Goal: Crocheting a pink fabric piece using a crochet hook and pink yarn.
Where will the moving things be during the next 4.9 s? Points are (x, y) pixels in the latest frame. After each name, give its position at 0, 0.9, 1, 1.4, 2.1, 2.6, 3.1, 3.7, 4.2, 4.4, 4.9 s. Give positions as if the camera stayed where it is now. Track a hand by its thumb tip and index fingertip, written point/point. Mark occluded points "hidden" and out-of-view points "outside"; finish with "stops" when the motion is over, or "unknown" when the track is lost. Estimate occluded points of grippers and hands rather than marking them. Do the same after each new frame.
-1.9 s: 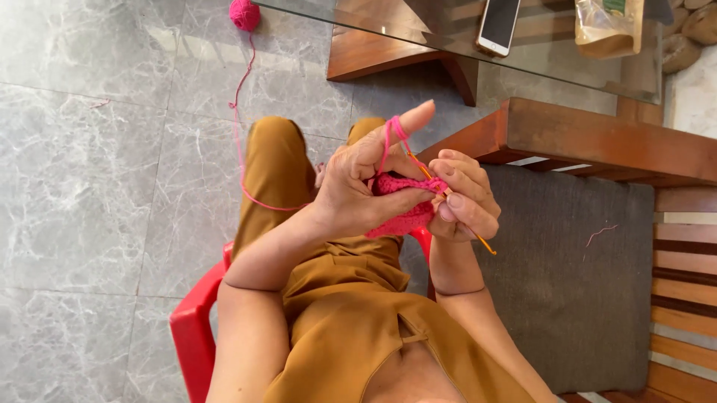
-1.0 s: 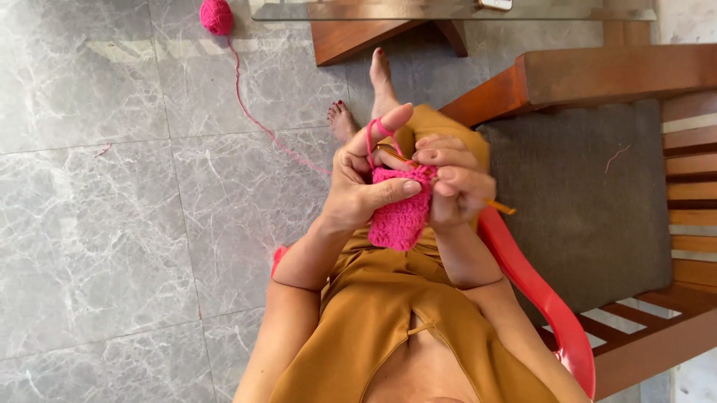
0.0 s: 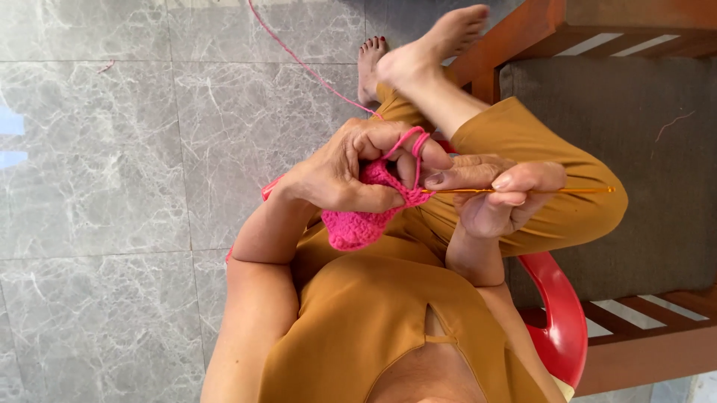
pink crocheted fabric piece: (361, 218) (476, 212) (463, 205) (449, 193) (427, 192) (411, 196) (451, 199) (451, 200) (456, 203) (442, 204) (418, 205)
orange crochet hook: (513, 190) (526, 180) (518, 181) (492, 162) (520, 160) (521, 171) (491, 172) (486, 163) (486, 166) (494, 163) (514, 183)
left hand: (412, 203)/(446, 162) (439, 218)/(463, 174) (444, 208)/(476, 135) (475, 152)/(462, 79) (467, 158)/(473, 89) (452, 159)/(465, 96) (471, 162)/(467, 102) (468, 155)/(433, 69) (475, 160)/(453, 77) (480, 161)/(460, 64) (455, 170)/(461, 74)
right hand: (519, 200)/(507, 180) (514, 190)/(510, 176) (510, 190)/(504, 176) (481, 170)/(490, 161) (533, 171)/(528, 159) (530, 184)/(532, 170) (475, 181)/(477, 168) (478, 175)/(480, 161) (473, 167)/(483, 165) (486, 171)/(497, 162) (521, 200)/(521, 182)

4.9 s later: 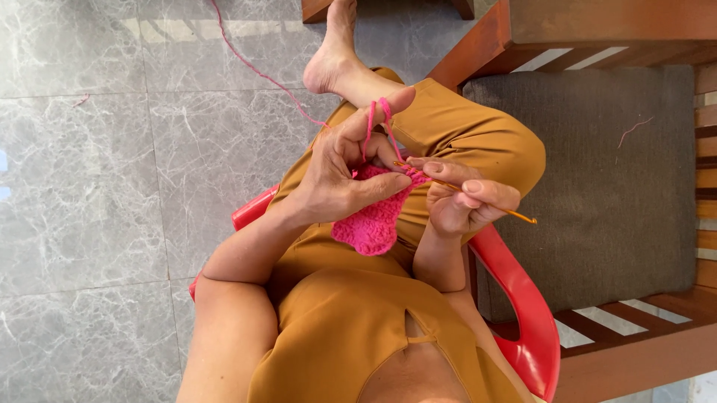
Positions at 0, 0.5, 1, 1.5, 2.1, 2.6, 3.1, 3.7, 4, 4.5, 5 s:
pink crocheted fabric piece: (373, 217) (367, 217) (359, 221) (417, 201) (434, 199) (416, 183) (414, 218) (446, 201) (442, 211) (411, 209) (405, 209)
orange crochet hook: (465, 191) (468, 211) (488, 198) (460, 174) (488, 179) (477, 188) (467, 181) (488, 175) (490, 179) (461, 174) (456, 172)
left hand: (407, 182)/(402, 92) (403, 174)/(418, 109) (404, 191)/(441, 151) (434, 184)/(433, 121) (406, 162)/(414, 156) (440, 199)/(391, 56) (439, 184)/(386, 79) (355, 144)/(383, 132) (403, 163)/(382, 176) (440, 179)/(402, 60) (426, 164)/(392, 69)
right hand: (472, 208)/(472, 191) (467, 218)/(471, 202) (497, 206)/(488, 194) (459, 185)/(460, 173) (498, 194)/(494, 182) (481, 201)/(487, 194) (474, 191)/(477, 185) (514, 184)/(513, 178) (516, 176)/(511, 171) (464, 179)/(467, 171) (459, 175)/(461, 172)

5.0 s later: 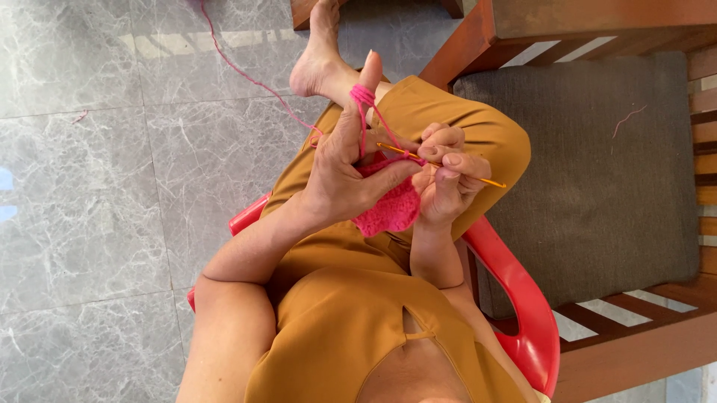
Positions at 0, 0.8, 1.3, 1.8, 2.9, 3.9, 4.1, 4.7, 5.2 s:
pink crocheted fabric piece: (392, 205) (378, 216) (364, 223) (342, 235) (397, 205) (403, 181) (397, 190) (390, 193) (360, 197)
orange crochet hook: (441, 166) (449, 178) (472, 196) (486, 182) (455, 151) (453, 142) (462, 142) (459, 147) (479, 145)
left hand: (412, 159)/(371, 67) (411, 174)/(381, 72) (400, 179)/(396, 90) (392, 217)/(439, 168) (412, 193)/(422, 116) (389, 175)/(390, 86) (410, 169)/(388, 85) (415, 170)/(408, 93) (390, 169)/(406, 134)
right hand: (444, 169)/(446, 166) (455, 186)/(458, 175) (468, 200)/(474, 190) (481, 190)/(469, 183) (479, 145)/(463, 144) (476, 131)/(461, 132) (477, 138)/(467, 136) (493, 143)/(478, 135) (491, 141)/(479, 139)

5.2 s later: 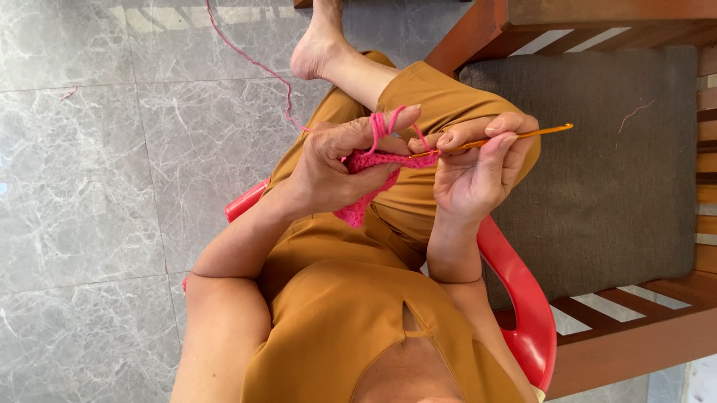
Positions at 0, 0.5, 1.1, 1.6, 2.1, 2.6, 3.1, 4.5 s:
pink crocheted fabric piece: (364, 190) (358, 185) (383, 194) (355, 199) (369, 197) (392, 187) (387, 205) (400, 193)
orange crochet hook: (491, 140) (495, 156) (430, 187) (477, 197) (474, 155) (461, 159) (441, 188) (458, 167)
left hand: (397, 162)/(415, 126) (389, 168)/(409, 145) (413, 157)/(399, 88) (400, 167)/(409, 129) (408, 171)/(415, 151) (418, 158)/(380, 48) (421, 171)/(396, 59) (432, 174)/(425, 93)
right hand: (504, 136)/(491, 133) (499, 157)/(490, 147) (423, 199)/(429, 187) (479, 203)/(479, 188) (491, 155)/(480, 150) (475, 168)/(474, 156) (441, 193)/(442, 186) (461, 176)/(463, 169)

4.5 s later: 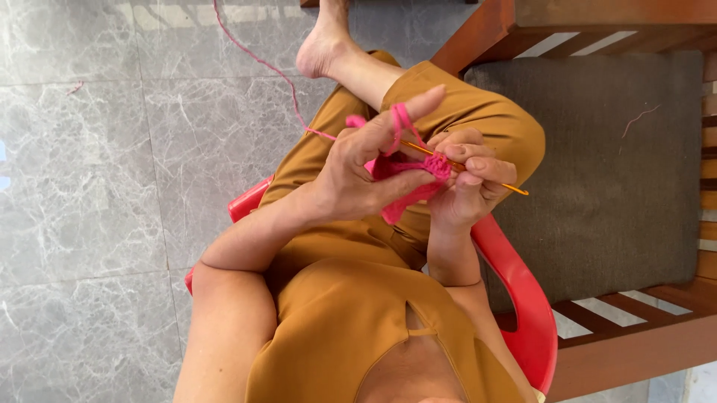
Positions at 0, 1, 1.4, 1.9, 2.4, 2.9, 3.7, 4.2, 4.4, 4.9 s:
pink crocheted fabric piece: (406, 193) (394, 201) (378, 210) (353, 225) (366, 220) (362, 221) (409, 193) (418, 171) (426, 176) (416, 197)
orange crochet hook: (464, 168) (474, 174) (494, 197) (494, 235) (494, 171) (481, 163) (455, 153) (472, 139) (472, 143) (459, 150)
left hand: (438, 174)/(433, 93) (431, 169)/(433, 79) (421, 178)/(442, 103) (393, 204)/(463, 169) (413, 204)/(451, 182) (413, 201)/(425, 184) (439, 175)/(441, 87) (370, 127)/(377, 128) (372, 167)/(350, 165) (423, 192)/(381, 50)
right hand: (467, 176)/(469, 169) (483, 180)/(486, 171) (495, 202)/(505, 192) (490, 247)/(487, 231) (500, 175)/(495, 167) (495, 161)/(484, 158) (480, 154)/(470, 147) (493, 138)/(484, 131) (498, 138)/(487, 132) (481, 150)/(473, 145)

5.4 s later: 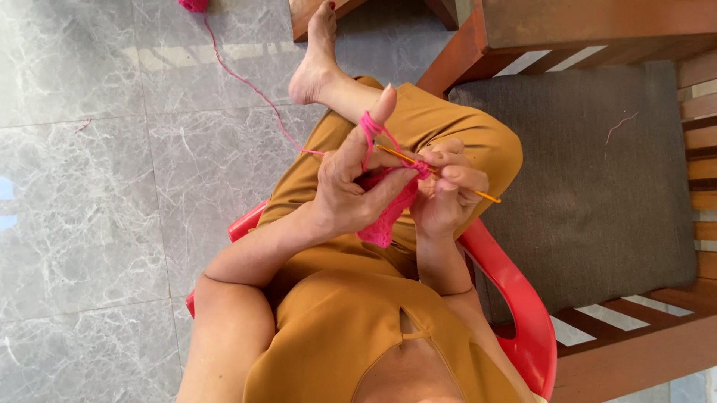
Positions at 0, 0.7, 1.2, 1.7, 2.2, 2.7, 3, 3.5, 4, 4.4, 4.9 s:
pink crocheted fabric piece: (387, 207) (368, 216) (357, 218) (359, 226) (357, 226) (391, 216) (386, 227) (383, 227) (382, 227) (383, 232) (366, 229)
orange crochet hook: (438, 172) (438, 184) (468, 197) (478, 214) (476, 223) (430, 194) (447, 191) (449, 206) (432, 195) (437, 195) (453, 208)
left hand: (411, 168)/(387, 100) (402, 173)/(366, 73) (393, 177)/(384, 88) (401, 189)/(397, 85) (401, 188)/(388, 81) (415, 177)/(394, 131) (414, 187)/(348, 88) (413, 186)/(344, 84) (411, 184)/(403, 163) (417, 191)/(367, 78) (406, 194)/(381, 82)
right hand: (446, 182)/(449, 178) (444, 190)/(452, 187) (467, 203)/(474, 194) (470, 216)/(478, 214) (467, 220)/(468, 221) (427, 205)/(429, 201) (450, 208)/(453, 196) (450, 223)/(458, 215) (427, 202)/(427, 200) (443, 205)/(447, 200) (457, 215)/(463, 210)

